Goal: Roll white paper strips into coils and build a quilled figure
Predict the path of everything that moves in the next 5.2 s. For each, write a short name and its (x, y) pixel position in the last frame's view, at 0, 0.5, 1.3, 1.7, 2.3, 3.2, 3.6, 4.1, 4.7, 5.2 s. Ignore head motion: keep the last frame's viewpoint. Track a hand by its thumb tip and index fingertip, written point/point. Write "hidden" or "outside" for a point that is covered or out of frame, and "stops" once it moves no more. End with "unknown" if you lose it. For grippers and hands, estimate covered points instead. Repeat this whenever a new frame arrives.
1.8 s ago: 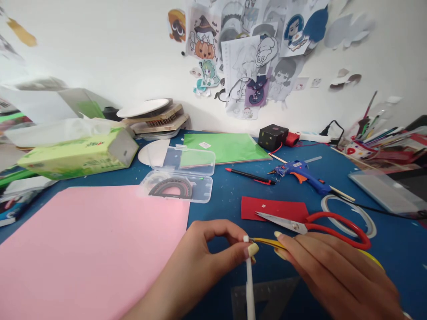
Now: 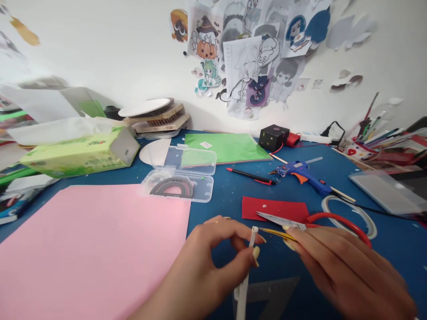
yellow tweezers: (280, 235) (282, 239) (274, 239) (283, 260) (276, 242) (273, 248) stops
white paper quilling strip: (251, 249) (254, 240) (251, 237) (261, 253) (250, 245) (252, 239) (253, 239) (253, 241) (253, 242) (254, 245)
left hand: (256, 247)/(262, 246) (255, 251)/(261, 247) (248, 241)/(262, 235) (258, 257)/(272, 256) (257, 246)/(260, 248) (250, 243)/(259, 248) (251, 245)/(260, 252) (252, 246)/(261, 253) (253, 248)/(262, 258) (253, 249)/(262, 259)
right hand: (298, 245)/(288, 236) (291, 243)/(282, 241) (286, 240)/(275, 240) (279, 247)/(288, 288) (278, 249)/(272, 244) (270, 259)/(274, 277) (273, 263)/(280, 278) (273, 266)/(282, 281) (272, 263)/(282, 280) (273, 267)/(281, 282)

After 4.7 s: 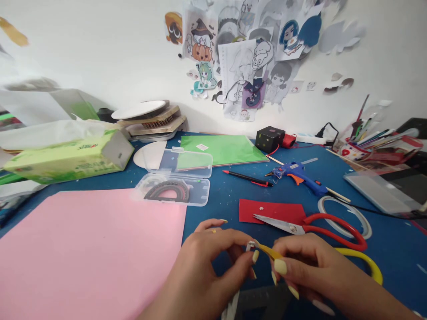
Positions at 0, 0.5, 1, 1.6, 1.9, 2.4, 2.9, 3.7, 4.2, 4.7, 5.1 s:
yellow tweezers: (271, 252) (272, 254) (269, 243) (272, 255) (268, 258) (271, 252) (267, 247) (269, 255) (270, 253) (271, 259) (274, 258)
white paper quilling strip: (250, 247) (251, 250) (248, 242) (237, 290) (233, 291) (225, 301) (245, 268) (237, 298) (246, 274) (244, 282) (241, 292)
left hand: (249, 254)/(259, 263) (249, 255)/(259, 265) (252, 244)/(255, 274) (258, 244)/(251, 281) (257, 241)/(249, 274) (249, 241)/(249, 279) (261, 256)/(250, 265) (249, 256)/(258, 256) (256, 257)/(260, 236) (265, 266)/(253, 264) (264, 268)/(252, 272)
right hand: (269, 269)/(279, 286) (270, 273)/(278, 288) (278, 249)/(269, 249) (305, 275)/(277, 254) (310, 283)/(273, 255) (270, 257)/(263, 246) (292, 263)/(277, 249) (271, 256)/(274, 265) (283, 253)/(275, 251) (302, 273)/(280, 259) (280, 258)/(272, 245)

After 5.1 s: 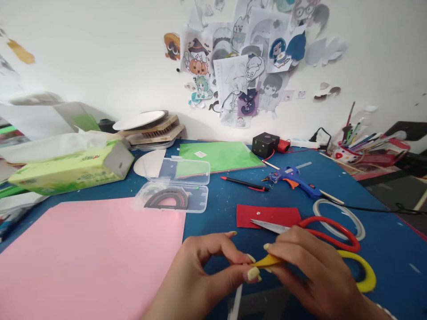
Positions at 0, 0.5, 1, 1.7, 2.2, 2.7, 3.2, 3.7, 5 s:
yellow tweezers: (269, 261) (268, 256) (263, 252) (265, 258) (265, 257) (269, 259) (271, 260) (268, 257) (268, 256)
white paper quilling strip: (238, 295) (231, 299) (236, 277) (242, 284) (239, 279) (244, 291) (235, 292) (246, 261) (238, 284)
left hand: (259, 271)/(248, 275) (251, 265)/(249, 270) (248, 258)/(244, 262) (250, 255)/(241, 269) (247, 259)/(240, 269) (255, 260)/(250, 271) (251, 268)/(253, 279) (255, 263)/(252, 266) (252, 261)/(255, 265)
right hand: (275, 261)/(267, 249) (265, 259)/(266, 263) (278, 253)/(270, 249) (284, 265)/(268, 257) (267, 259)/(272, 267) (279, 256)/(270, 257) (269, 261)/(272, 265) (278, 257)/(272, 258) (282, 258)/(274, 258)

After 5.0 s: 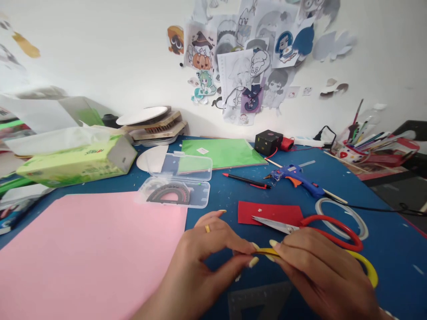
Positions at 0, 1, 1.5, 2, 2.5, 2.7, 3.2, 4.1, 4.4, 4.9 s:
white paper quilling strip: (238, 277) (248, 254) (250, 252) (250, 256) (249, 257) (251, 261) (250, 257) (250, 246) (258, 244) (260, 249)
small quilled paper figure: (229, 278) (229, 278) (229, 278) (229, 278) (229, 278) (229, 278) (229, 278) (229, 278) (229, 278) (256, 283)
left hand: (253, 256)/(255, 260) (247, 256)/(259, 248) (244, 253)/(261, 240) (242, 251)/(261, 251) (251, 260)/(260, 252) (255, 267)/(265, 257) (250, 262)/(261, 255) (238, 240)/(254, 228) (233, 264)/(256, 228) (244, 267)/(268, 284)
right hand: (283, 254)/(274, 253) (271, 256)/(271, 259) (274, 253)/(274, 255) (273, 256)/(274, 260) (279, 256)/(273, 255) (282, 260)/(276, 259) (281, 257)/(275, 256) (264, 263)/(273, 263) (270, 258)/(277, 262) (271, 262)/(276, 266)

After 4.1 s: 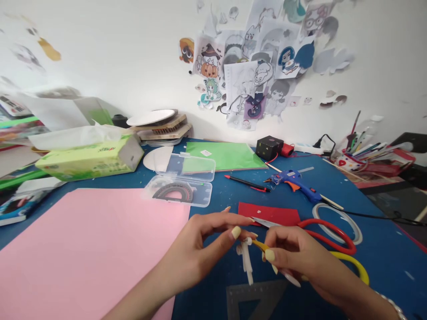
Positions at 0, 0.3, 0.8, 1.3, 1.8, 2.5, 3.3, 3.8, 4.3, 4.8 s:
yellow tweezers: (263, 247) (269, 247) (271, 250) (270, 250) (272, 247) (266, 242) (265, 239) (252, 228) (251, 233) (251, 232)
white paper quilling strip: (249, 242) (257, 240) (258, 244) (257, 244) (254, 244) (249, 238) (246, 233) (236, 229) stops
small quilled paper figure: (242, 253) (242, 253) (253, 274) (255, 278) (254, 276) (250, 261) (241, 240) (239, 224) (237, 224) (237, 227)
left hand: (238, 234)/(253, 224) (233, 255)/(256, 222) (243, 258)/(264, 271) (251, 266)/(265, 284) (247, 261)/(263, 277) (247, 252)/(263, 256) (249, 234)/(250, 236) (242, 215)/(243, 218) stops
right hand: (261, 257)/(270, 259) (267, 252)/(273, 258) (267, 256)/(273, 261) (268, 256)/(275, 262) (274, 252)/(275, 256) (280, 248)/(273, 245) (286, 251)/(278, 259) (280, 242)/(263, 241) (262, 249)/(260, 239) (266, 252)/(260, 239)

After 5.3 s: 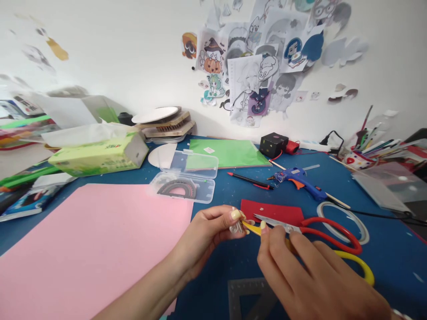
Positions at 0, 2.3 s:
yellow tweezers: (254, 229) (263, 244)
white paper quilling strip: (237, 227) (240, 238)
small quilled paper figure: (238, 224) (243, 235)
left hand: (243, 212)/(245, 217) (249, 226)/(248, 233)
right hand: (271, 248)/(264, 237) (285, 255)/(275, 243)

